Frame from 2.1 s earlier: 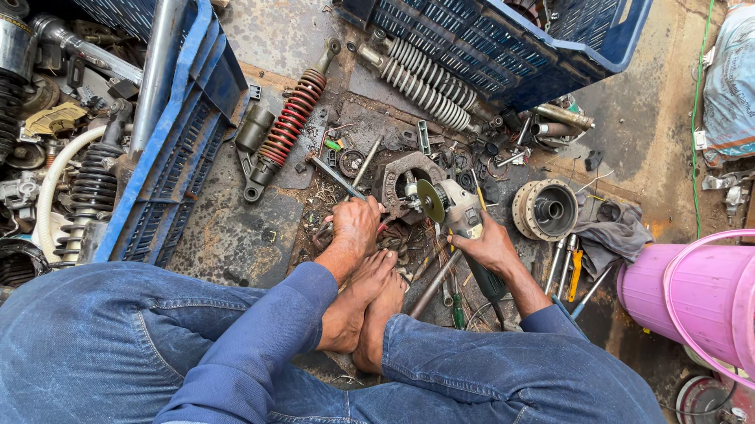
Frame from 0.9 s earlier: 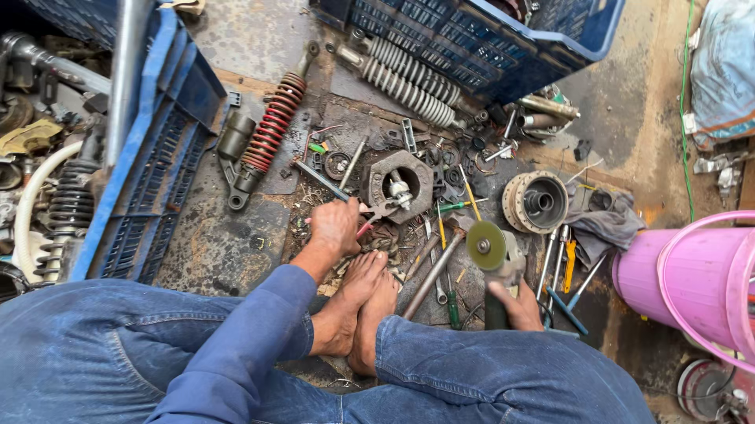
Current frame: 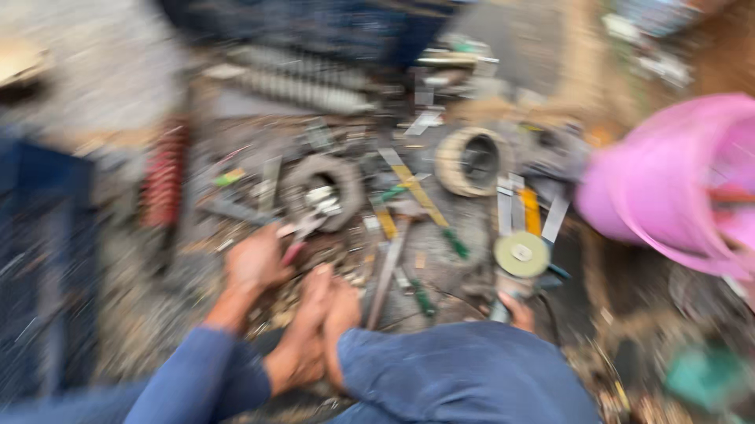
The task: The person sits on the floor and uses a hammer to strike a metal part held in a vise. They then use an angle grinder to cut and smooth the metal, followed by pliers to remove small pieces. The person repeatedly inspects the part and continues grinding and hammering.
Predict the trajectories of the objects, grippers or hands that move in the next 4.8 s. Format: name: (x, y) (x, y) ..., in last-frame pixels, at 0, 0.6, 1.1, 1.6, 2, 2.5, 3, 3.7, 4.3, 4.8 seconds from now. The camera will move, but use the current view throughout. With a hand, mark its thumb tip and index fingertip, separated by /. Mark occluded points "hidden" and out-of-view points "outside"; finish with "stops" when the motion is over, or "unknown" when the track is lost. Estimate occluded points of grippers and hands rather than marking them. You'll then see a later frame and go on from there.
angle grinder with green disc: (516, 280) (546, 304) (547, 311) (553, 307) (547, 312) stops
red-handled pliers: (300, 239) (293, 227) (304, 237) (324, 239) (354, 271) (361, 277) (365, 269) (364, 277) (359, 249) (343, 241)
small silver metal part: (322, 201) (315, 193) (323, 194) (348, 200) (401, 239) (410, 239) (410, 227) (417, 206) (396, 209) (378, 207)
left hand: (296, 256)/(273, 238) (282, 265)/(266, 222) (293, 271)/(279, 238) (320, 261)/(306, 236) (348, 282)/(343, 252) (341, 309)/(350, 268) (344, 306)/(349, 256) (354, 321)/(356, 283) (352, 274)/(331, 231) (331, 264)/(311, 228)
right hand: (482, 282)/(470, 284) (542, 298)/(534, 295) (539, 305)/(541, 306) (529, 298)/(535, 301) (432, 229)/(413, 217) (422, 238)/(402, 221) (417, 241)/(408, 211) (431, 214)/(421, 198) (411, 219)/(401, 207) (385, 220)/(383, 208)

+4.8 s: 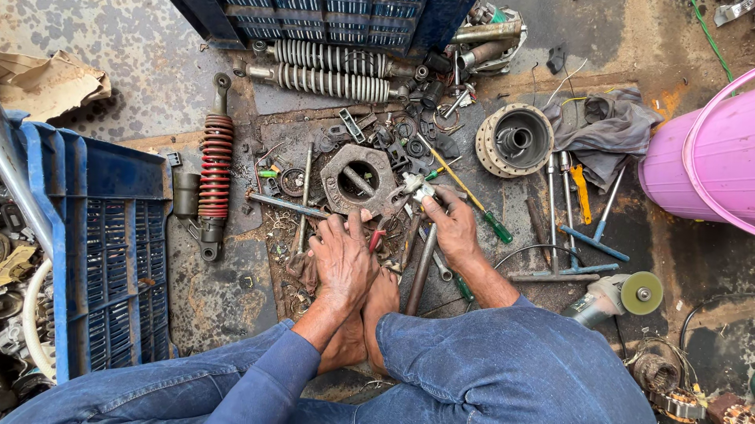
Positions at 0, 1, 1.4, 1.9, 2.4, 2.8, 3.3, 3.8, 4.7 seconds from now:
angle grinder with green disc: (604, 300) (604, 300) (604, 300) (604, 300) (604, 300) (604, 300) (604, 300) (604, 300) (623, 295)
red-handled pliers: (383, 221) (371, 226) (367, 225) (366, 227) (350, 223) (339, 209) (357, 199) (359, 211) (358, 216)
small silver metal part: (416, 187) (399, 193) (398, 194) (398, 197) (382, 192) (394, 188) (388, 163) (379, 181) (378, 189)
left hand: (372, 244)/(353, 210) (370, 251)/(350, 227) (366, 253)/(342, 219) (368, 255)/(339, 229) (341, 239)/(326, 222) (324, 210)/(313, 198) (348, 223)/(332, 200) (355, 245)/(335, 222) (370, 249)/(330, 227)
right hand: (424, 200)/(423, 189) (403, 205)/(414, 191) (404, 205)/(410, 193) (402, 209)/(408, 198) (432, 242)/(443, 224) (455, 265)/(465, 249) (493, 280)/(507, 264) (540, 285)/(560, 275) (605, 295)/(625, 296)

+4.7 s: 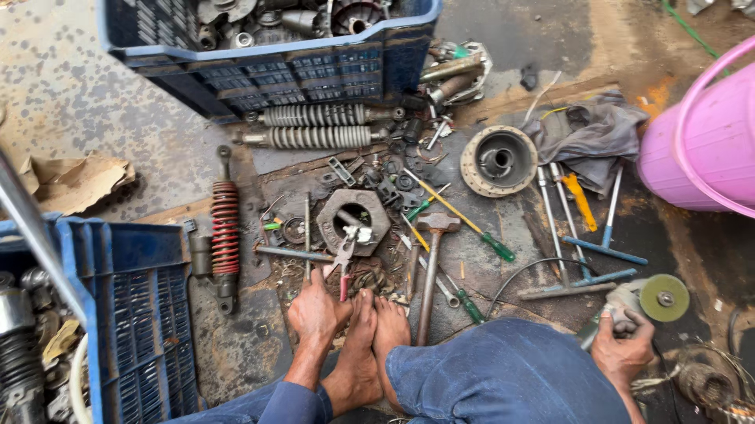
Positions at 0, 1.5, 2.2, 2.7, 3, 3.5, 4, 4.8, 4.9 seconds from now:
angle grinder with green disc: (625, 309) (584, 262) (468, 240) (464, 230) (473, 233) (475, 243) (439, 233) (439, 225) (439, 225)
red-handled pliers: (343, 263) (347, 261) (388, 273) (394, 283) (402, 288) (338, 260) (350, 261) stops
small silver metal part: (360, 234) (364, 231) (377, 214) (379, 225) (391, 233) (353, 228) (364, 231) stops
left hand: (358, 293)/(319, 276) (357, 288)/(325, 272) (415, 292)/(392, 277) (429, 303)/(403, 279) (436, 308)/(405, 279) (350, 289)/(317, 272) (359, 296)/(327, 271) stops
right hand: (604, 311)/(626, 309) (547, 287)/(564, 261) (453, 253)/(448, 237) (491, 234)/(437, 218) (495, 232)/(439, 237) (450, 252)/(458, 244) (406, 254)/(425, 217) (401, 242)/(421, 205) (403, 242)/(422, 206)

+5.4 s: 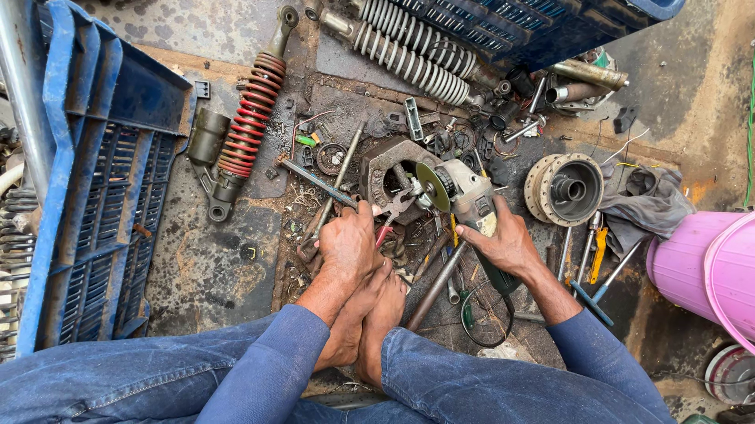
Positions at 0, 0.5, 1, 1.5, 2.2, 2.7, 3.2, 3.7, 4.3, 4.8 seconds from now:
angle grinder with green disc: (477, 216) (474, 211) (477, 210) (477, 212) (475, 205) (475, 202) (478, 204) (478, 204) (499, 221) (574, 297)
red-handled pliers: (390, 216) (391, 215) (391, 213) (391, 213) (392, 211) (392, 210) (392, 210) (393, 211) (393, 214) (381, 200)
small silver metal part: (420, 192) (420, 190) (419, 188) (422, 187) (422, 187) (423, 185) (423, 185) (424, 184) (429, 187) (423, 162)
left hand: (377, 257)/(358, 218) (378, 257)/(357, 215) (376, 254)/(357, 217) (376, 256)/(356, 215) (380, 254)/(358, 216) (380, 253)/(359, 217) (382, 252)/(358, 215) (381, 248)/(360, 211) (382, 253)/(361, 214) (367, 234)/(350, 202)
right hand: (457, 231)/(485, 196) (456, 231)/(485, 198) (459, 235)/(489, 203) (462, 237)/(490, 204) (458, 231)/(491, 195) (454, 228)/(485, 197) (457, 230)/(489, 194) (459, 230)/(492, 196) (475, 236)/(506, 199) (542, 299)/(541, 293)

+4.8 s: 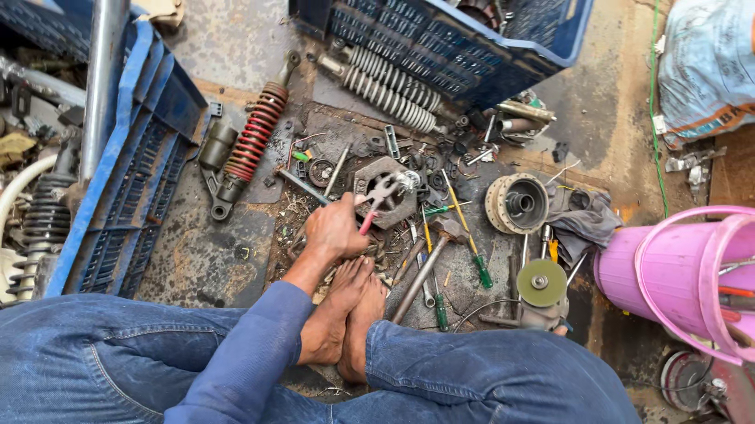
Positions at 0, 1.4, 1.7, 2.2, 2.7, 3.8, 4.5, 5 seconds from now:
angle grinder with green disc: (543, 304) (632, 384) (603, 383) (591, 385) (605, 382) stops
red-handled pliers: (373, 206) (342, 228) (351, 233) (356, 243) (386, 236) (428, 183) (271, 272) (300, 277)
left hand: (360, 234)/(346, 208) (334, 262)/(331, 221) (345, 250)/(336, 226) (352, 256)/(352, 219) (394, 270)/(384, 231) (415, 213)/(404, 193) (261, 322)/(253, 260) (284, 322)/(285, 254)
right hand: (514, 303)/(514, 303) (597, 398)/(625, 371) (615, 365)/(613, 359) (625, 368)/(618, 366) (532, 324)/(547, 324) (441, 306)/(446, 299) (434, 184)/(432, 180) (398, 208)/(414, 187)

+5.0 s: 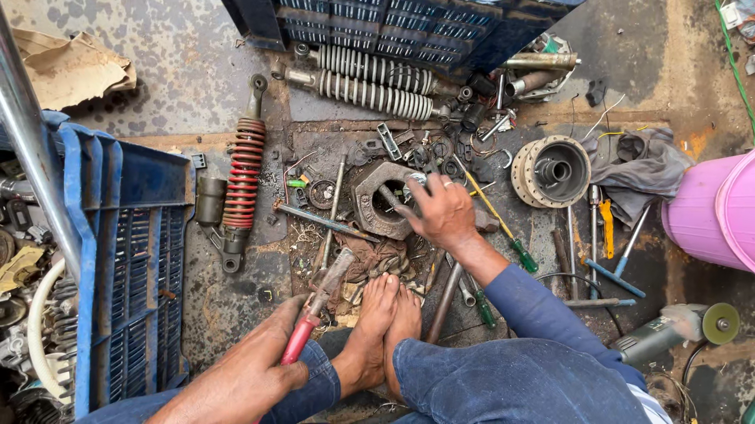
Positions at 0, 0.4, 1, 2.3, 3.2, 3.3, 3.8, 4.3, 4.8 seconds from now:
small silver metal part: (415, 184) (420, 183) (425, 190) (466, 209) (472, 218) stops
left hand: (301, 373)/(291, 296) (301, 375)/(296, 300) (304, 382)/(302, 301) (302, 377)/(307, 298) (379, 307)/(374, 292) (388, 292)/(387, 287) (391, 276)/(403, 282) stops
right hand: (399, 207)/(411, 181) (415, 198)/(424, 183) (426, 203)/(445, 183) (460, 220)/(477, 196) (462, 229)/(498, 201) (462, 229)/(501, 201) (466, 232)/(506, 207) (465, 234)/(505, 211) (466, 229)/(483, 202)

